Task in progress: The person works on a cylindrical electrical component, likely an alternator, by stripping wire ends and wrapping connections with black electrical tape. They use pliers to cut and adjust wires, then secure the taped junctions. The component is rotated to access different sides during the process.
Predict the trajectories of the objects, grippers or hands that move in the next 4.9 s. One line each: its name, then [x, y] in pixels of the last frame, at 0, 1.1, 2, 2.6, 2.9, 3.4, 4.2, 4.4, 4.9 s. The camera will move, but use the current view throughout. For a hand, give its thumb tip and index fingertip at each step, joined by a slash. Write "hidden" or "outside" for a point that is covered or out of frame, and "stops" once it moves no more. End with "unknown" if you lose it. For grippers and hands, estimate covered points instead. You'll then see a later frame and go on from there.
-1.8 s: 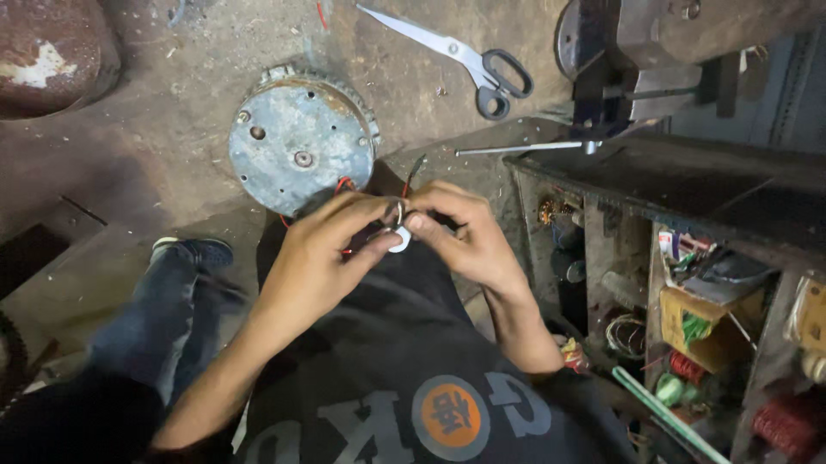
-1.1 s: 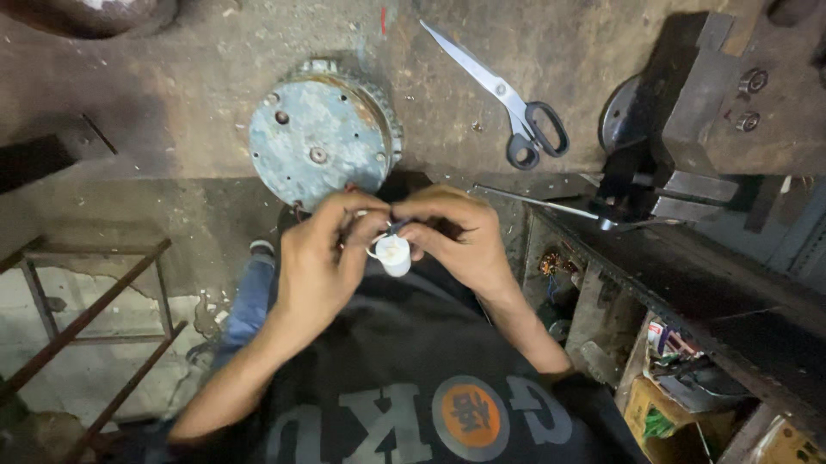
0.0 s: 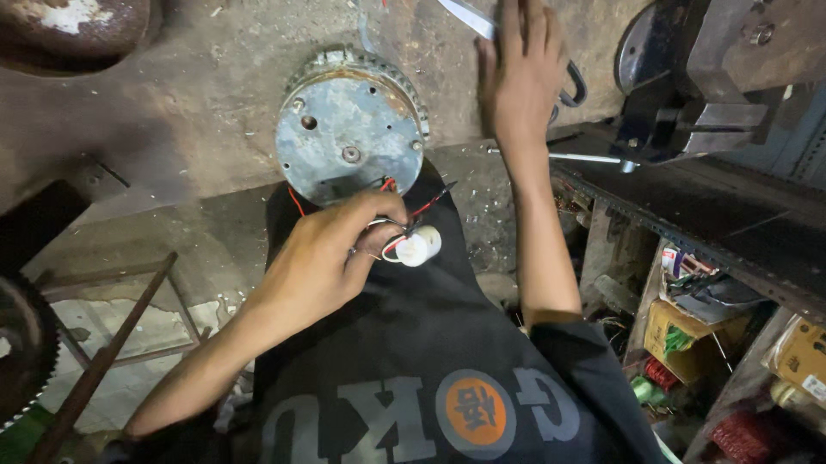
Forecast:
black-handled scissors: [493, 31] [512, 238] [554, 225] [458, 209] [459, 213] [458, 222] [339, 267] [351, 246] [323, 230]
white cylindrical capacitor with leads: [418, 245] [409, 195] [407, 192] [421, 190] [408, 209] [412, 208] [348, 228] [338, 228] [328, 211]
left hand: [394, 235]/[397, 212] [426, 232]/[419, 215] [422, 221]/[412, 204] [413, 235]/[418, 214] [406, 275]/[424, 252] [406, 290]/[420, 266] [337, 262]/[330, 242] [317, 258]/[319, 242] [316, 243]/[323, 228]
right hand: [489, 47]/[513, 3] [486, 252]/[478, 227] [467, 240]/[493, 236] [445, 241]/[440, 215] [444, 238]/[431, 229] [442, 229]/[436, 221] [362, 276]/[349, 242] [348, 257]/[340, 235] [328, 255]/[331, 224]

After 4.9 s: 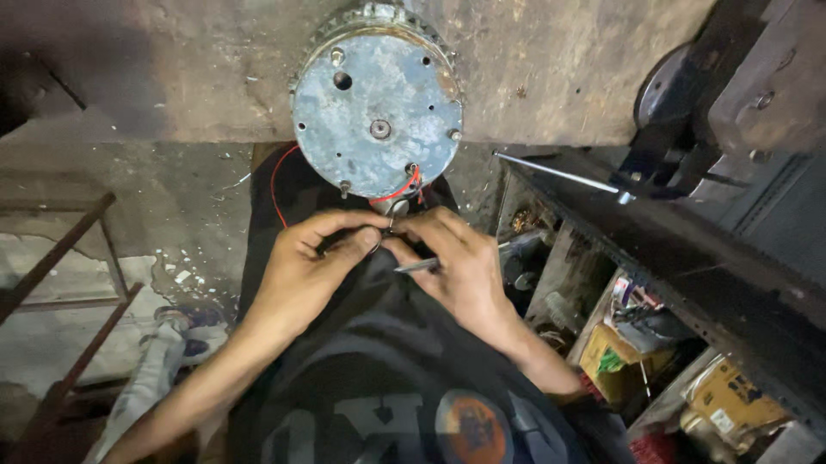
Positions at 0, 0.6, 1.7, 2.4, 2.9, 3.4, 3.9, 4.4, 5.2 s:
black-handled scissors: [458, 254] [439, 225] [445, 267] [470, 260] [406, 245] [380, 227] [387, 221] [399, 226] [377, 257]
white cylindrical capacitor with leads: [394, 206] [385, 195] [380, 171] [377, 166] [372, 175] [371, 172] [339, 178] [317, 172] [289, 176]
left hand: [372, 237]/[381, 222] [359, 226]/[361, 210] [345, 200]/[351, 177] [346, 197]/[354, 177] [340, 203]/[341, 188] [344, 206]/[346, 189] [340, 206]/[342, 185] [320, 212]/[314, 194] [315, 215]/[312, 192]
right hand: [388, 254]/[399, 223] [403, 227]/[414, 200] [379, 233]/[384, 224] [367, 211]/[396, 218] [349, 231]/[377, 211] [363, 216]/[371, 203] [368, 212]/[373, 208] [363, 213]/[393, 201] [339, 234]/[347, 214]

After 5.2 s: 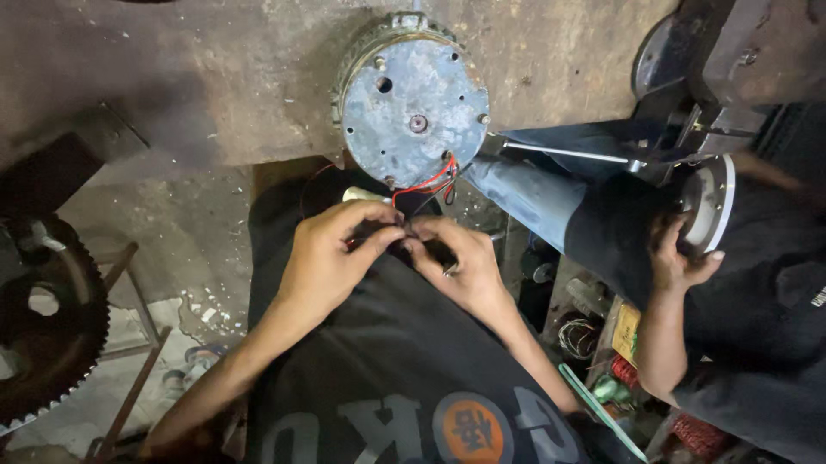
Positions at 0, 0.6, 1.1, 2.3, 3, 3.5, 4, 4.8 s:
black-handled scissors: [452, 264] [457, 257] [469, 239] [464, 192] [465, 197] [471, 192] [471, 191] [453, 215]
white cylindrical capacitor with leads: [365, 198] [399, 198] [385, 217] [376, 195] [382, 205] [386, 203] [384, 202] [361, 216]
long red wire: [306, 189] [306, 189] [306, 189] [306, 189] [274, 221] [261, 209] [251, 202] [256, 211]
thin black insulation strip: hidden hidden hidden [361, 239] [299, 250] [304, 245] [297, 245] [355, 248]
left hand: [396, 231]/[391, 211] [389, 241]/[394, 224] [281, 144]/[297, 106] [340, 222]/[339, 228] [181, 245]/[198, 249] [168, 242]/[170, 248] [161, 235]/[162, 239] [344, 267]/[326, 245]
right hand: [412, 246]/[418, 227] [399, 238]/[400, 210] [392, 238]/[398, 232] [382, 251]/[381, 241] [396, 258]/[395, 250] [401, 257]/[400, 250] [400, 259]/[396, 252] [381, 253]/[363, 244]

